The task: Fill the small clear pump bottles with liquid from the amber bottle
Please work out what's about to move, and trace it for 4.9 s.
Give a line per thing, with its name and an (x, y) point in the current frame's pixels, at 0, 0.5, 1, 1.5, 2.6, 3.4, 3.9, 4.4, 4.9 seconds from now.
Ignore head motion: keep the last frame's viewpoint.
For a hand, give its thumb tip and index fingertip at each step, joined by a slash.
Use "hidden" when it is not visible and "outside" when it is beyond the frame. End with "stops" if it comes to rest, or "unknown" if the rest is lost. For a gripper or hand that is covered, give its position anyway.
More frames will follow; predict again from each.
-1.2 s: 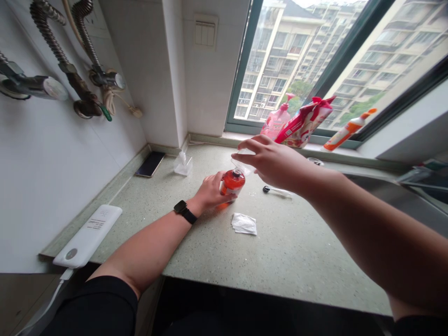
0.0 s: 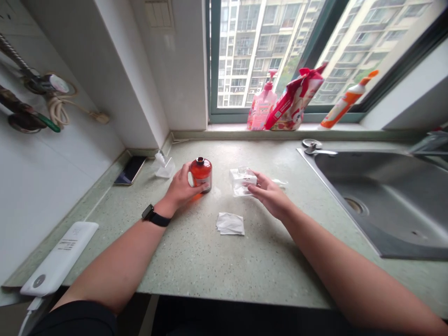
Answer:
small clear square bottle: (242, 182) (236, 187) (230, 193) (234, 213) (229, 203) (225, 203) (231, 206) stops
white pump head with tube: (279, 183) (279, 183) (279, 183) (275, 182) (264, 191) (256, 194) (242, 193) (235, 190) (238, 191)
left hand: (208, 185)/(196, 164) (226, 206)/(217, 174) (228, 208)/(221, 186) (230, 226)/(228, 203) (227, 215)/(223, 195) (231, 217)/(225, 189) (230, 220)/(229, 194) (228, 219)/(224, 199) (229, 219)/(225, 200)
right hand: (246, 187)/(243, 173) (239, 205)/(241, 181) (244, 203)/(240, 178) (268, 182)/(268, 178) (253, 195)/(251, 191) (241, 207)/(248, 173) (234, 206)/(234, 182) (250, 196)/(244, 176) (244, 197)/(241, 178)

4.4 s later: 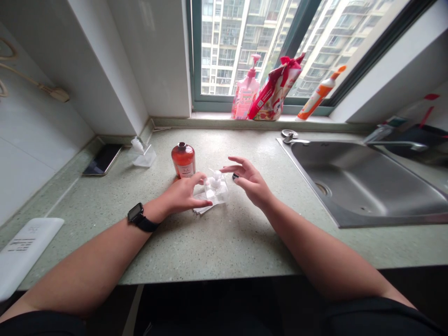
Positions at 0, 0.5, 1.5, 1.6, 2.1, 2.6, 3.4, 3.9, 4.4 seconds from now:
white pump head with tube: (218, 175) (220, 176) (220, 175) (219, 174) (221, 173) (221, 175) (222, 176) (225, 177) (231, 171)
left hand: (211, 205)/(208, 186) (212, 204)/(208, 187) (212, 202)/(211, 179) (212, 202)/(211, 179) (213, 203)/(212, 180) (212, 203)/(211, 180) (212, 203)/(212, 180) (214, 201)/(210, 177) (213, 201)/(209, 173)
right hand: (232, 181)/(227, 161) (226, 182)/(224, 164) (236, 175)/(229, 163) (240, 171)/(233, 159) (232, 178)/(225, 166) (218, 186)/(214, 181) (222, 187)/(214, 177) (215, 186)/(217, 180) (223, 180)/(221, 174)

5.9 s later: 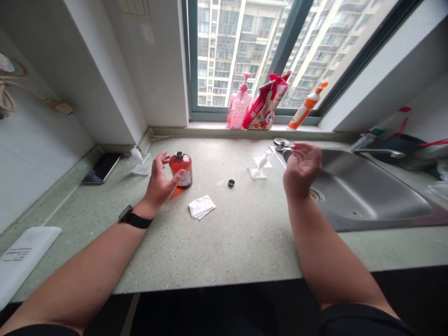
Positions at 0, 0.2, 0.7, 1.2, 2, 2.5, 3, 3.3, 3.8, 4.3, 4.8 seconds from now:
amber bottle: (181, 170) (181, 170) (185, 172) (194, 179) (195, 180) (195, 180) (195, 180) (195, 179) (195, 180) (195, 180) (166, 161)
black screw cap: (231, 183) (231, 183) (232, 183) (216, 148) (194, 162) (194, 163) (194, 163) (195, 165) (195, 165) (195, 165) (160, 146)
left hand: (184, 173)/(168, 153) (188, 177)/(175, 156) (194, 182)/(184, 162) (201, 189)/(194, 166) (201, 191)/(196, 166) (202, 191)/(197, 166) (196, 186)/(185, 158) (195, 185)/(186, 159) (196, 185)/(187, 160) (198, 185)/(188, 159) (174, 164)/(153, 144)
right hand: (288, 159)/(290, 147) (238, 179)/(233, 171) (232, 185)/(225, 180) (211, 151)/(213, 150) (195, 166)/(195, 163) (199, 161)/(199, 163) (201, 156)/(196, 155) (205, 153)/(201, 152) (193, 167)/(193, 162) (194, 165)/(191, 164) (243, 140)/(246, 131)

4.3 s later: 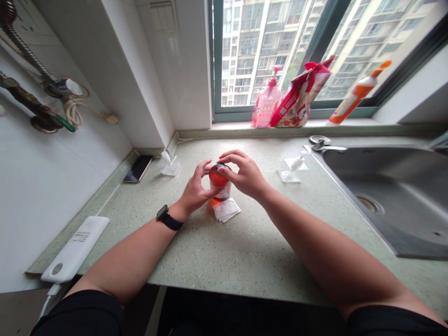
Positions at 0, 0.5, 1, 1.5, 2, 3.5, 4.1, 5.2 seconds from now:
amber bottle: (220, 182) (192, 164) (190, 162) stops
small clear square bottle: (289, 172) (289, 172) (292, 173) (229, 186) (214, 186) (162, 177) stops
white pump head with tube: (298, 162) (298, 162) (301, 160) (240, 173) (220, 175) (155, 166) stops
black screw cap: (221, 167) (187, 149) stops
folded white tissue: (227, 210) (227, 210) (227, 210) (227, 210) (227, 210) (227, 210) (232, 186) (209, 178)
left hand: (223, 188)/(213, 162) (199, 166)/(180, 148) (194, 164)/(178, 147) (226, 197)/(217, 167) (219, 193)/(216, 167) (169, 177)/(148, 160) (193, 172)/(191, 176) (204, 177)/(204, 177)
right hand: (219, 168)/(217, 166) (273, 140)/(276, 130) (293, 160)/(297, 157) (232, 176)/(239, 175) (214, 180)/(221, 174) (235, 175)/(235, 175) (238, 180)/(235, 182) (212, 180)/(210, 182)

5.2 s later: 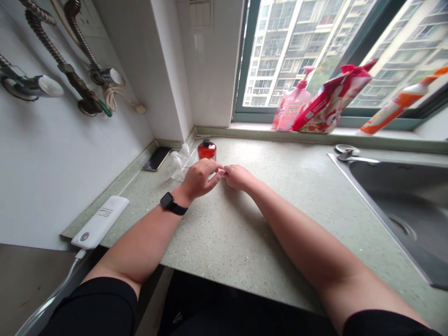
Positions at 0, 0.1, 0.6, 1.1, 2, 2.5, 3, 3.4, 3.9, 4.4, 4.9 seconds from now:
amber bottle: (207, 154) (207, 154) (207, 154) (207, 154) (208, 157) (217, 156) (248, 172) (244, 176) stops
black screw cap: (206, 142) (206, 142) (206, 142) (206, 142) (206, 143) (214, 140) (254, 155) (253, 160) stops
folded white tissue: (224, 175) (224, 176) (245, 217) (249, 225) stops
left hand: (223, 172)/(222, 172) (222, 172)/(222, 172) (223, 174)/(224, 175) (230, 182)/(217, 188) (210, 159)/(195, 140) (227, 158)/(213, 142) (261, 180)/(249, 155) (256, 184)/(246, 161) stops
right hand: (226, 177)/(225, 179) (226, 180)/(224, 184) (239, 214)/(243, 214) (258, 174)/(258, 183) (262, 173)/(257, 185) (269, 165)/(262, 175) (257, 151)/(260, 154) (244, 162)/(250, 165) (250, 165)/(247, 154) (251, 163)/(251, 154) (250, 165)/(242, 162)

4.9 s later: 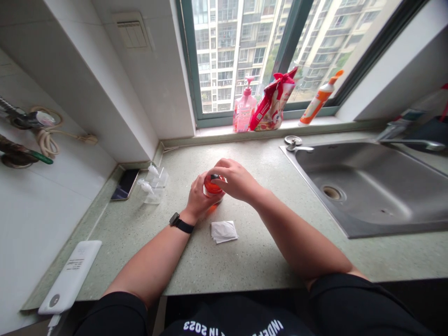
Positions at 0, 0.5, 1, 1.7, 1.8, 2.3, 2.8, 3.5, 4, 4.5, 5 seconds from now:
amber bottle: (214, 189) (215, 188) (216, 187) (239, 170) stops
small clear square bottle: (153, 195) (153, 195) (153, 195) (153, 195) (153, 195) (146, 191) (176, 186) (218, 197) stops
white pump head with tube: (144, 186) (144, 186) (144, 186) (144, 186) (144, 186) (144, 186) (175, 178) (220, 188) stops
black screw cap: (214, 177) (250, 161) (265, 182) (261, 185) stops
left hand: (223, 193)/(212, 175) (224, 193)/(212, 174) (226, 189)/(211, 172) (249, 174)/(234, 157) (248, 175)/(232, 154) (162, 187)/(133, 182) (186, 192)/(167, 179) (219, 205)/(210, 182) stops
right hand: (214, 179)/(207, 178) (247, 166)/(242, 163) (260, 185)/(259, 184) (259, 190)/(255, 181) (257, 190)/(256, 179) (268, 179)/(266, 172) (252, 186)/(254, 174) (214, 194)/(218, 190) (217, 195)/(219, 190) (214, 196)/(215, 185) (213, 196)/(215, 189)

